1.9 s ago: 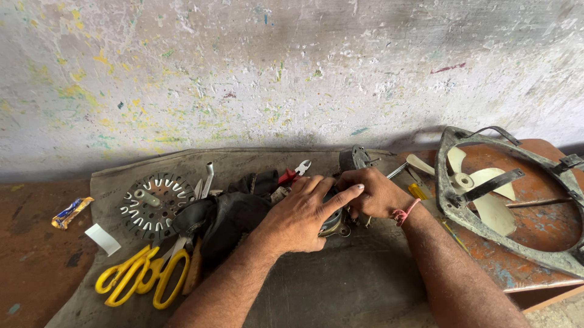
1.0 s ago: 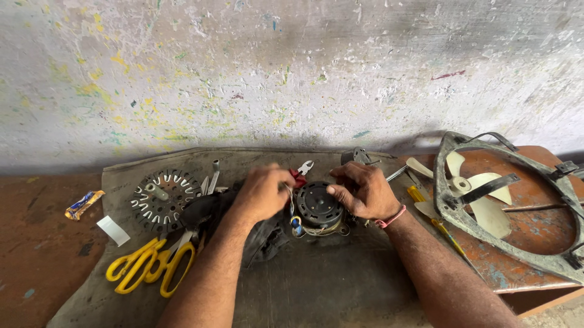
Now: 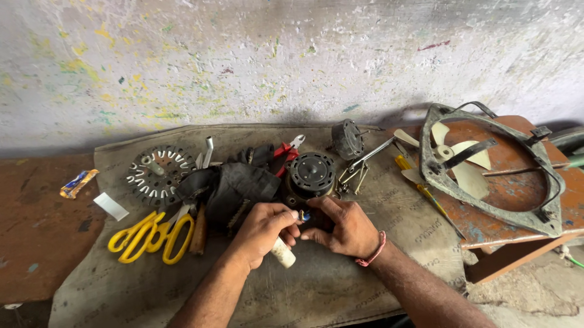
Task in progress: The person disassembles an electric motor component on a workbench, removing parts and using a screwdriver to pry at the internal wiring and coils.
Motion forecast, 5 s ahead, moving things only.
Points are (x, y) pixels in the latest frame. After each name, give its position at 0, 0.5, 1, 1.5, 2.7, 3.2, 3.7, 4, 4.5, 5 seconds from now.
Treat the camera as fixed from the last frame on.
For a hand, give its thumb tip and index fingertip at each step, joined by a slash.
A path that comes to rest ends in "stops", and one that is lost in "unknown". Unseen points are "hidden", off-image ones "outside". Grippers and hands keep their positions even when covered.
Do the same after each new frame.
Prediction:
white cylindrical capacitor with wires: (283, 253) (280, 252) (281, 254) (278, 253) (284, 260) (284, 256) (286, 260) (288, 258) (297, 251) (297, 253)
blue insulating tape: (306, 217) (306, 218) (306, 219) (304, 221) (319, 217) (309, 216) hidden hidden hidden hidden
left hand: (295, 214)/(299, 223) (294, 217)/(298, 218) (292, 221)/(302, 214) (291, 216)/(300, 220) (310, 219)/(309, 225) (301, 219)/(303, 218) (308, 222)/(306, 224) (309, 223)/(308, 222) (310, 223)/(306, 224) (308, 223)/(310, 210)
right hand: (305, 238)/(309, 204) (312, 215)/(311, 207) (311, 226)/(310, 203) (308, 230)/(307, 215) (311, 229)/(308, 216) (310, 227)/(308, 212) (310, 233)/(310, 214) (310, 230)/(309, 211) (309, 230)/(308, 211) (311, 234)/(320, 225)

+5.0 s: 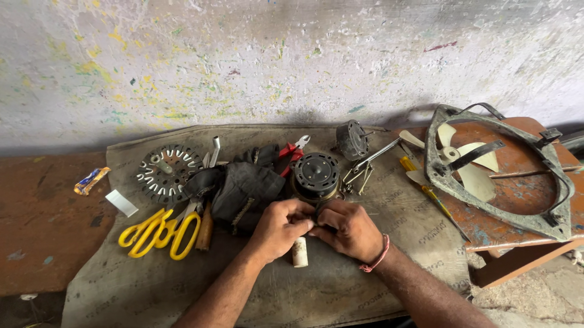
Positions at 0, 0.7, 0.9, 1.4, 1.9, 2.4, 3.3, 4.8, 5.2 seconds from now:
white cylindrical capacitor with wires: (299, 252) (305, 244) (309, 245) (325, 247) (321, 244) (321, 234) (319, 235) (316, 226) (319, 231)
blue insulating tape: hidden hidden hidden hidden hidden hidden (301, 232) (318, 237) (311, 239)
left hand: (311, 223)/(313, 210) (306, 215)/(308, 205) (303, 215)/(304, 206) (307, 226)/(310, 216) (304, 222)/(297, 220) (306, 230)/(304, 224) (308, 235)/(306, 216) (310, 223)/(300, 209) (311, 214)/(315, 222)
right hand: (313, 234)/(323, 225) (316, 235)/(324, 228) (315, 232)/(321, 222) (320, 219)/(324, 213) (318, 216)/(322, 213) (326, 249)/(323, 224) (320, 253)/(316, 226) (318, 249)/(324, 225) (315, 250)/(317, 226)

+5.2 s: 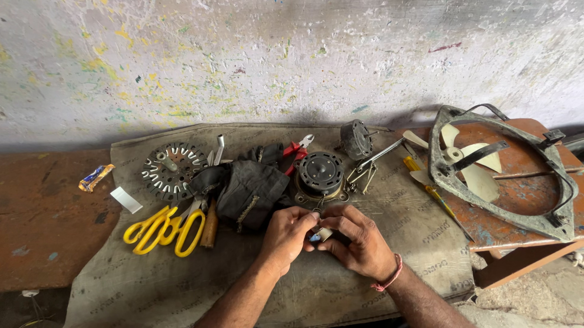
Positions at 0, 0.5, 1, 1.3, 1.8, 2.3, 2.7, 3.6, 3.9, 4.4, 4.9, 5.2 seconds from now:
round black fan motor: (320, 176) (320, 176) (320, 176) (320, 176) (320, 176) (320, 176) (320, 176) (312, 175) (329, 161) stops
white cylindrical capacitor with wires: (323, 231) (320, 227) (320, 225) (301, 220) (351, 212) (333, 234) (319, 252) hidden hidden hidden hidden hidden
blue insulating tape: (315, 238) (314, 235) (320, 240) (323, 239) (330, 227) (337, 215) (328, 219) (296, 233) (289, 210) (288, 183) (291, 185) (291, 188)
left hand: (316, 213)/(319, 221) (317, 208)/(319, 218) (318, 206)/(319, 217) (301, 199)/(306, 214) (322, 213)/(330, 190) (333, 234)/(329, 213) (319, 228)/(315, 227) (292, 236)/(290, 227) (283, 217)/(280, 207) (278, 183)/(280, 173) (285, 188)/(282, 180) (287, 193)/(282, 191)
right hand: (319, 249)/(322, 225) (319, 245)/(320, 225) (331, 241)/(323, 230) (337, 237)/(329, 230) (330, 239)/(326, 228) (342, 217)/(343, 211) (335, 225)/(340, 219) (316, 207)/(307, 150) (322, 189)/(332, 139) (311, 186)/(328, 150) (295, 194)/(301, 178) (301, 190)/(300, 182)

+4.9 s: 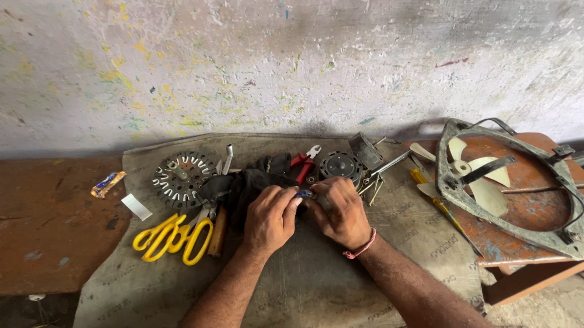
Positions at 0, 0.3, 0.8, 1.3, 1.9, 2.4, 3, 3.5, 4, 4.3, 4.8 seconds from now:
blue insulating tape: (304, 194) (305, 197) (310, 202) (304, 199) (307, 201) (308, 204) (309, 203) (308, 202) (303, 203) (303, 202) (306, 209)
left hand: (298, 197)/(295, 189) (299, 202)/(294, 199) (303, 209)/(303, 198) (301, 204)/(297, 197) (306, 205)/(300, 197) (303, 203)/(304, 197) (306, 210)/(302, 202) (307, 206)/(304, 198) (302, 205)/(296, 208) (296, 204)/(296, 200) (308, 211)/(306, 201)
right hand: (308, 203)/(314, 187) (315, 199)/(314, 192) (312, 197)/(321, 198) (310, 211)/(309, 194) (312, 204)/(314, 197) (321, 215)/(313, 199) (314, 201)/(317, 200) (317, 207)/(313, 198) (311, 208)/(308, 199) (312, 210)/(310, 202) (315, 199)/(313, 197)

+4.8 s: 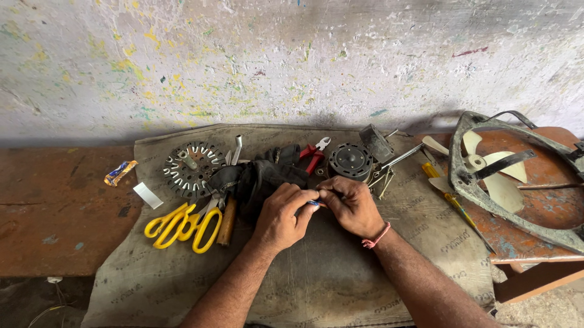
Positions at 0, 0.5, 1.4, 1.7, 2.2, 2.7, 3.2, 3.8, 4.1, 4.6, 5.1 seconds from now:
white cylindrical capacitor with wires: hidden hidden hidden hidden hidden hidden (284, 232) (286, 230) (284, 232) (292, 221) hidden
blue insulating tape: (313, 202) (309, 200) (320, 196) (320, 198) (322, 195) (313, 190) (309, 195) (309, 201) (304, 201) (313, 201) (311, 204)
left hand: (315, 204)/(313, 194) (301, 199)/(302, 201) (311, 201)/(312, 198) (312, 200)/(314, 196) (311, 204)/(308, 202) (309, 203)/(304, 200) (303, 193)/(303, 198) (292, 180)/(291, 185) (292, 180)/(291, 185) (305, 208)/(307, 192) (307, 203)/(308, 201)
right hand: (322, 193)/(320, 190) (326, 205)/(322, 188) (326, 185)/(329, 187) (323, 188)/(331, 186) (335, 185)/(338, 182) (318, 207)/(318, 191) (326, 205)/(314, 200) (314, 215)/(315, 205) (318, 212)/(310, 205) (319, 205)/(316, 196) (325, 205)/(321, 194)

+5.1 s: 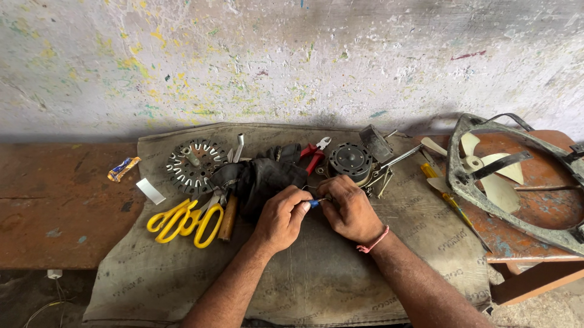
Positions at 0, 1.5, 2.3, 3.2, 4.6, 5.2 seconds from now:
blue insulating tape: (313, 203) (310, 199) (316, 216) (324, 191) (322, 207) (368, 178)
right hand: (326, 205)/(323, 194) (329, 210)/(321, 197) (322, 208)/(311, 194) (325, 189)/(329, 187) (327, 202)/(322, 196) (364, 173)/(359, 174)

